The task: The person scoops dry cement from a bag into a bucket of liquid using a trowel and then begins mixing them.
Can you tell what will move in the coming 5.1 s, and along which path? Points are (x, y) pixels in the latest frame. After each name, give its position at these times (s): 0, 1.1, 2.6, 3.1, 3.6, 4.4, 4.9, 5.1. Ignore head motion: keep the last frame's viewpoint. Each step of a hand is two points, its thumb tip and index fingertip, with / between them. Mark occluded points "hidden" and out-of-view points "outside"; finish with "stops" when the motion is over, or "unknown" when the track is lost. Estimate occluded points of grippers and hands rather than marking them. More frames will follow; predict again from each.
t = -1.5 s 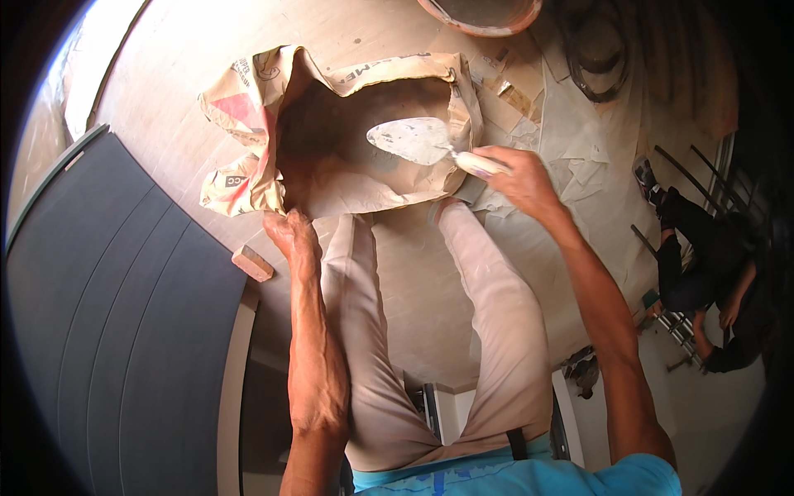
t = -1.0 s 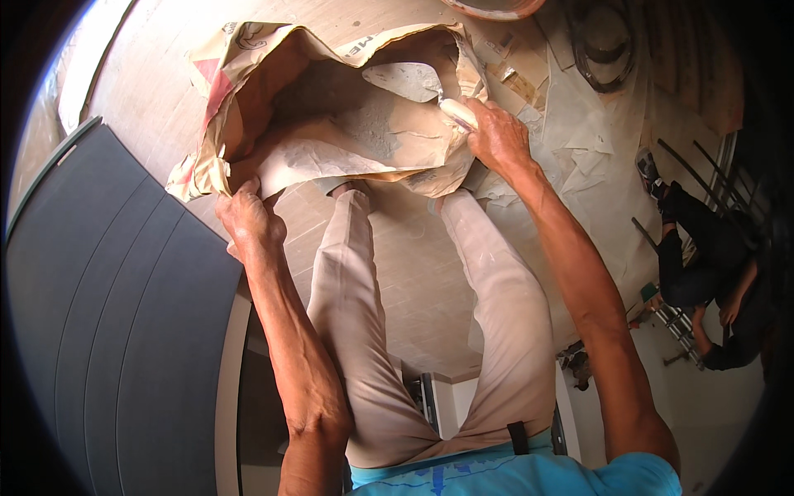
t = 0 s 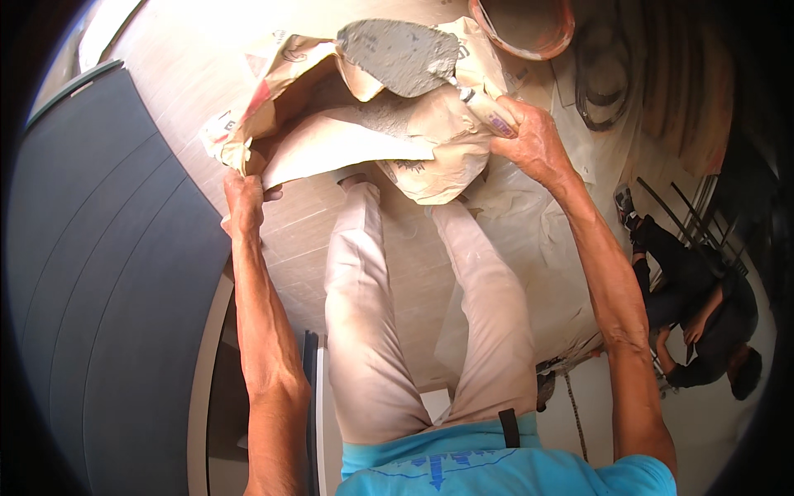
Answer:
metal trowel with wooden handle: (428, 72) (384, 59) (453, 2) (480, 5) outside outside (493, 1) outside
brown paper cement bag: (362, 112) (344, 125) (352, 120) (351, 122) (361, 131) (372, 127) (377, 129) (377, 134)
left hand: (256, 177)/(260, 161) (285, 176)/(240, 161) (374, 223)/(363, 216) (357, 235)/(348, 227) (370, 250)/(358, 253) (342, 229)/(364, 181) (357, 204)/(372, 197) (335, 227)/(353, 214)
right hand: (497, 140)/(496, 117) (466, 171)/(469, 139) (465, 82)/(472, 67) (483, 86)/(484, 65) (490, 69)/(492, 47) (497, 74)/(503, 64) (500, 75)/(505, 62) (503, 68)/(506, 55)

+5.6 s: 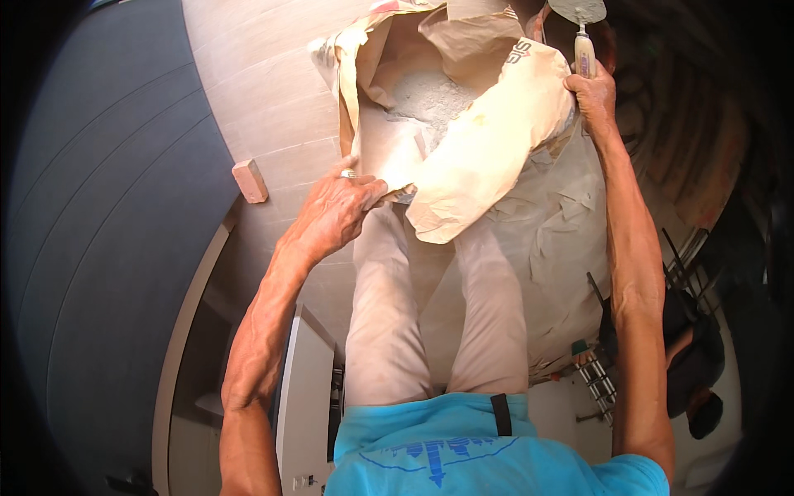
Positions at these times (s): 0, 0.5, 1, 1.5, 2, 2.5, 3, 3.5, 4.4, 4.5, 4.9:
metal trowel with wooden handle: (581, 20) (575, 29) (572, 27) (578, 24) (574, 26) (568, 27) (569, 37) (560, 22) (536, 74) (511, 102) (455, 116)
brown paper cement bag: (444, 114) (446, 118) (446, 121) (443, 127) (446, 127) (445, 132) (446, 127) (452, 135) (443, 109) (444, 107) (449, 112)
left hand: (360, 200)/(378, 195) (398, 211)/(402, 187) (397, 199)/(412, 190) (392, 199)/(391, 197) (390, 201)/(394, 198) (394, 206)/(404, 195) (403, 212)/(414, 200) (406, 222)/(412, 211) (437, 195)/(439, 192) (435, 197)/(436, 196) (436, 201)/(436, 201)
right hand: (567, 79)/(570, 68) (565, 88)/(570, 79) (568, 89)/(571, 80) (574, 86)/(577, 76) (575, 91)/(579, 80) (574, 92)/(578, 81) (572, 101)/(575, 86) (569, 84)/(571, 65) (565, 133)/(567, 117) (555, 163)/(554, 144) (487, 147)/(473, 128)

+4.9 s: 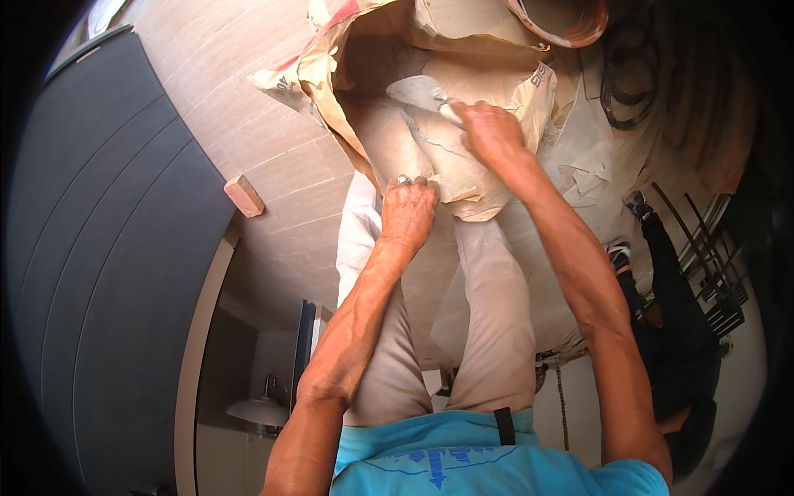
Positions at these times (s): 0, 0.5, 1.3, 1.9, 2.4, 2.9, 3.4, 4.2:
metal trowel with wooden handle: (432, 100) (431, 127) (457, 86) (425, 91) (402, 89) (413, 98) (441, 93) (481, 92)
brown paper cement bag: (424, 97) (428, 93) (426, 91) (432, 88) (429, 85) (434, 81) stops
left hand: (424, 199)/(424, 199) (431, 194)/(435, 192) (423, 153)/(409, 141) (368, 109)/(315, 65) (362, 111)/(319, 62) (361, 109)/(313, 67) unknown
right hand: (473, 130)/(456, 111) (461, 142)/(448, 131) (467, 127)/(475, 109) (438, 131)/(440, 110) (426, 124)/(421, 101) (459, 134)/(442, 110) (498, 145)/(475, 111) (538, 152)/(516, 113)

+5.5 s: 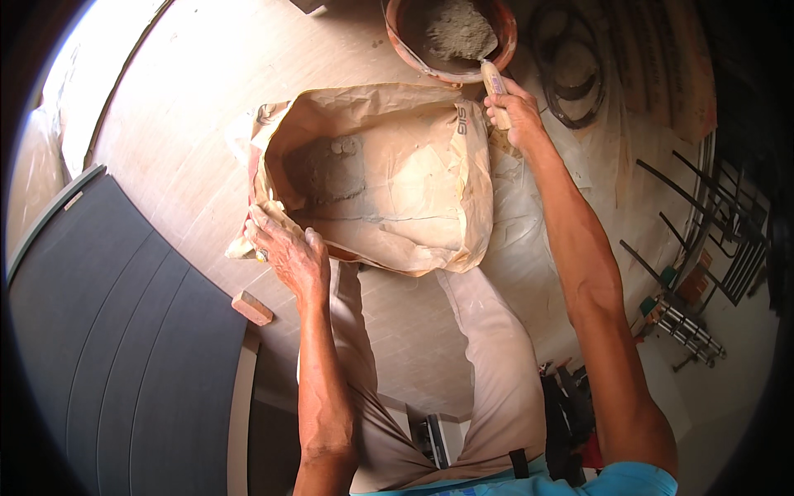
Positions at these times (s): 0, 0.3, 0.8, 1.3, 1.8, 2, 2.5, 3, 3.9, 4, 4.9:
metal trowel with wooden handle: (476, 50) (481, 47) (488, 46) (494, 36) (444, 103) (388, 143) (356, 154) (349, 189) (379, 188) (379, 187) (480, 68)
right hand: (492, 97)/(490, 79) (492, 95)/(493, 74) (504, 92)/(506, 68) (520, 81)/(518, 51) (493, 161)/(481, 122) (440, 175)/(423, 148) (394, 175)/(380, 158) (383, 206)/(369, 187) (445, 214)/(417, 189) (448, 215)/(419, 188) (520, 129)/(507, 97)

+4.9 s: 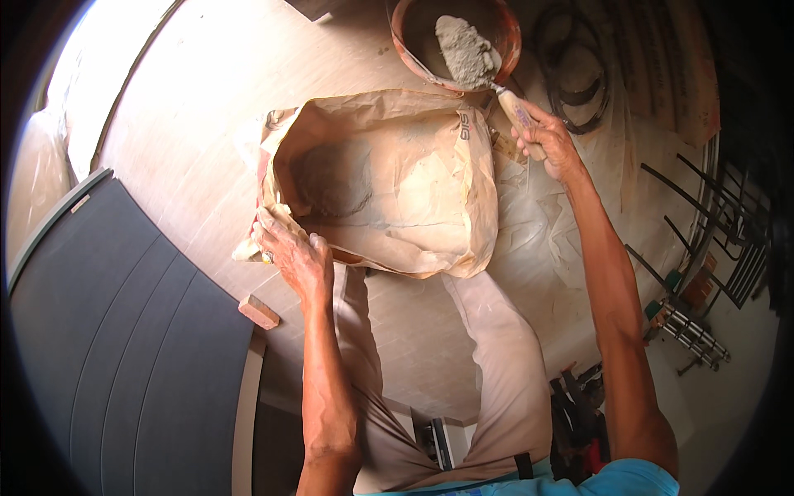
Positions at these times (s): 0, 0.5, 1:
metal trowel with wooden handle: (484, 74) (485, 58) (498, 52)
right hand: (523, 135)/(511, 104) (503, 107)/(502, 84) (513, 96)/(515, 73)

